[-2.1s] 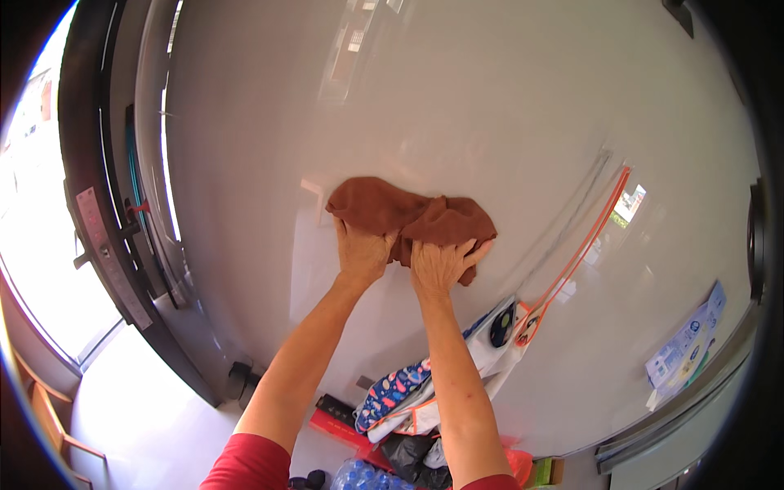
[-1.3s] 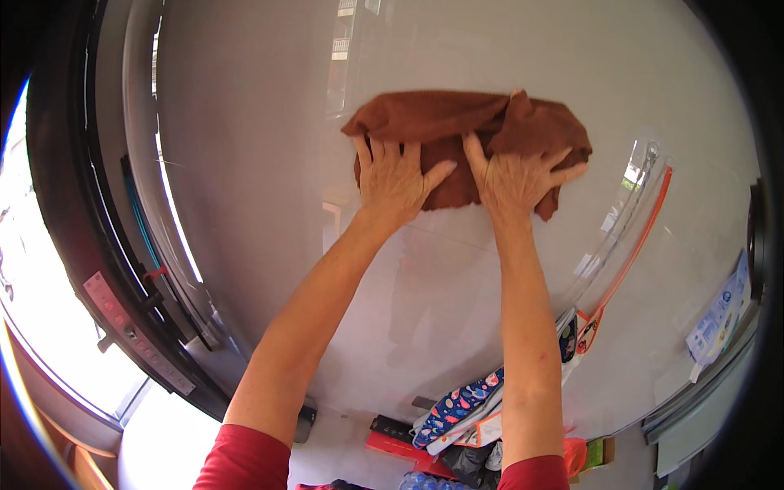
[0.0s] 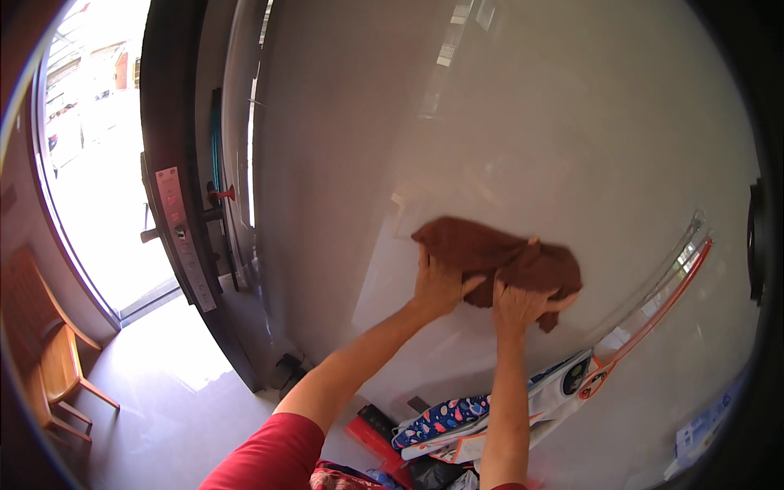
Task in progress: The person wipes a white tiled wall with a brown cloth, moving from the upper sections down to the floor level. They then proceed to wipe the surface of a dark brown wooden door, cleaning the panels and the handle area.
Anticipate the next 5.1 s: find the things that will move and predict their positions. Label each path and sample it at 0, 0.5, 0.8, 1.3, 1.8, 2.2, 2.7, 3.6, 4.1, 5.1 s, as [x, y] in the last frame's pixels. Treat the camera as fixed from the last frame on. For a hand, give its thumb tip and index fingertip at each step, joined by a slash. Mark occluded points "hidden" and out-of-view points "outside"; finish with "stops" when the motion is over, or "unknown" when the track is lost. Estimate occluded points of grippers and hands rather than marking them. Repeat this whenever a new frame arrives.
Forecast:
brown cloth: [500, 257] [489, 124] [447, 155] [431, 282] [478, 365] [492, 291] [414, 175] [507, 188] [521, 290] [387, 144]
left hand: [481, 280]/[469, 240] [471, 150]/[433, 119] [432, 184]/[411, 152] [424, 295]/[422, 279] [461, 395]/[460, 364] [473, 327]/[464, 287] [416, 223]/[393, 194] [486, 238]/[473, 196] [484, 313]/[490, 280] [363, 196]/[354, 164]
right hand: [504, 264]/[535, 239] [495, 128]/[518, 111] [450, 160]/[466, 140] [436, 291]/[444, 277] [490, 371]/[501, 358] [486, 285]/[533, 265] [404, 190]/[419, 179] [511, 180]/[538, 166] [545, 278]/[574, 279] [388, 126]/[390, 106]

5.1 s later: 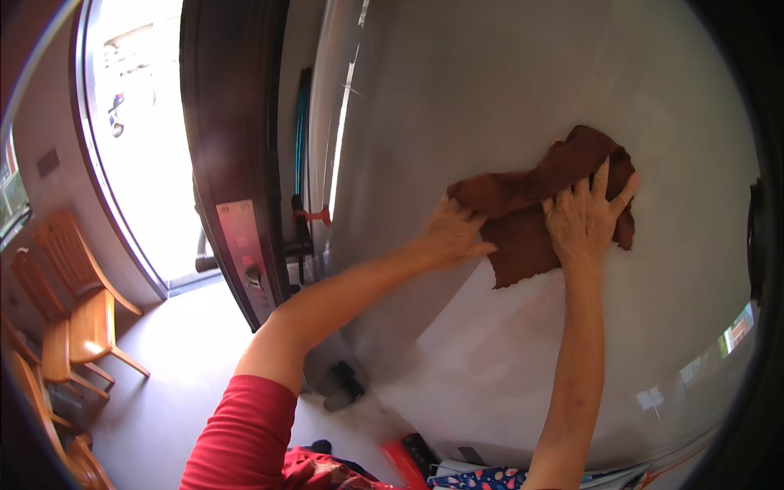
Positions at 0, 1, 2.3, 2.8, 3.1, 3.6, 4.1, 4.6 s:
brown cloth: [539, 200] [592, 260] [571, 250] [579, 282] [613, 267] [549, 338] [568, 269] [556, 154]
left hand: [490, 251]/[483, 205] [570, 289]/[556, 243] [547, 275]/[542, 232] [559, 304]/[546, 262] [599, 280]/[593, 240] [537, 343]/[538, 314] [557, 273]/[557, 252] [543, 154]/[520, 134]
right hand: [553, 184]/[561, 158] [605, 259]/[630, 241] [581, 258]/[603, 244] [593, 300]/[613, 282] [624, 292]/[646, 269] [562, 353]/[576, 336] [579, 283]/[592, 266] [564, 161]/[574, 138]

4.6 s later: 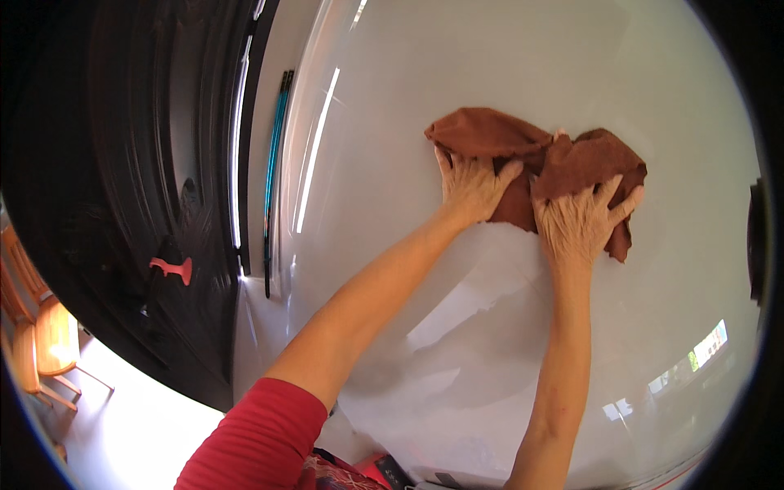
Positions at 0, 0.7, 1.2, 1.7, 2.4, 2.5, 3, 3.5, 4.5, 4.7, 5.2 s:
brown cloth: [537, 165] [459, 343] [478, 302] [481, 136] [408, 246] [409, 269] [459, 335] [543, 374] [489, 157] [450, 138] [368, 210]
left hand: [517, 165]/[485, 136] [450, 343]/[447, 332] [482, 311]/[482, 303] [490, 134]/[463, 119] [402, 248]/[401, 240] [405, 274]/[403, 266] [464, 341]/[464, 334] [552, 390]/[554, 371] [486, 157]/[474, 146] [446, 134]/[432, 119] [367, 208]/[359, 198]
right hand: [550, 177]/[566, 138] [466, 364]/[472, 345] [501, 314]/[505, 292] [517, 146]/[517, 118] [426, 260]/[420, 234] [428, 285]/[422, 261] [480, 365]/[487, 349] [550, 421]/[585, 407] [506, 178]/[517, 145] [460, 154]/[464, 122] [380, 232]/[377, 216]

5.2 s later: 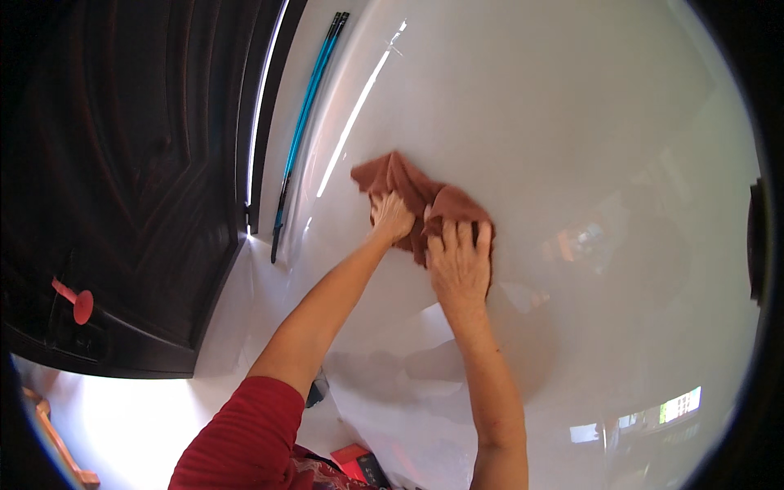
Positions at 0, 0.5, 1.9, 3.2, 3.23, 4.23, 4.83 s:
brown cloth: [423, 206] [412, 382] [481, 74] [533, 419] [543, 427] [605, 247] [463, 216]
dark brown wooden door: [135, 184] [135, 184] [135, 184] [135, 184] [135, 184] [69, 146] [100, 121]
left hand: [418, 199]/[408, 182] [412, 378]/[417, 378] [486, 85]/[470, 65] [528, 455]/[530, 438] [537, 465]/[539, 446] [53, 284]/[80, 265] [35, 263]/[47, 246]
right hand: [437, 250]/[439, 226] [427, 410]/[425, 398] [498, 128]/[501, 92] [533, 440]/[564, 439] [545, 446]/[577, 446] [605, 241]/[617, 224] [456, 222]/[470, 212]

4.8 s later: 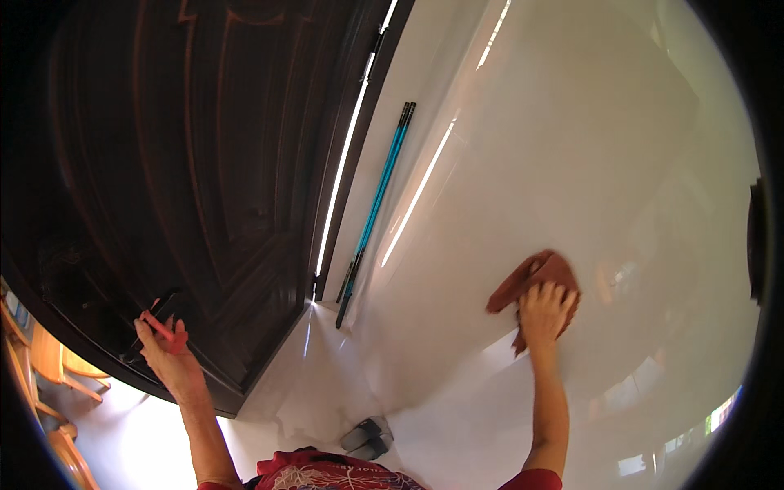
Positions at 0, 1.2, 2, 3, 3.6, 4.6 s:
brown cloth: [537, 289] [454, 166] [509, 142] [403, 277] [505, 170] [472, 293]
dark brown wooden door: [196, 190] [207, 167] [198, 169] stops
left hand: [136, 325]/[148, 308] [94, 320]/[84, 312] [231, 319]/[236, 321] [291, 323]/[293, 328] [300, 342]/[303, 345] [306, 397]/[308, 400]
right hand: [531, 294]/[541, 286] [451, 171]/[452, 163] [506, 142]/[507, 131] [398, 282]/[396, 274] [512, 172]/[508, 154] [468, 298]/[467, 288]

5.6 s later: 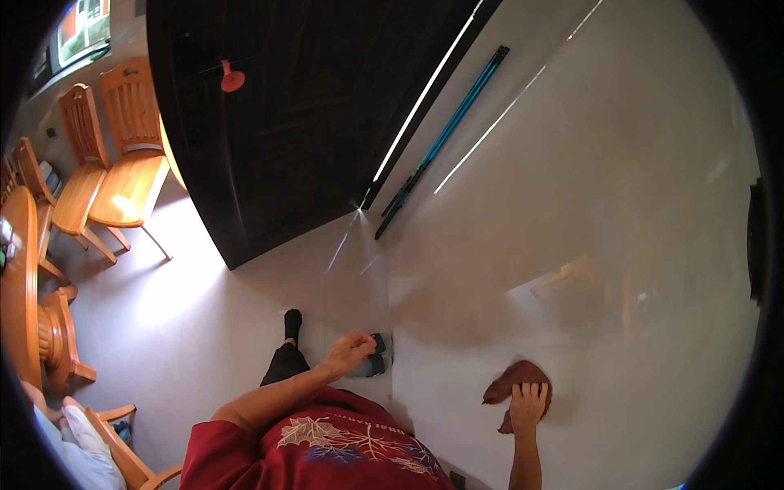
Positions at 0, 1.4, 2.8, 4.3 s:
brown cloth: [518, 388] [531, 234] [452, 217] [459, 149]
left hand: [374, 344]/[373, 346] [314, 317]/[313, 320] [460, 232]/[465, 219] [465, 156]/[466, 141]
right hand: [518, 390]/[519, 387] [526, 237]/[528, 227] [452, 227]/[453, 213] [489, 263]/[505, 264]

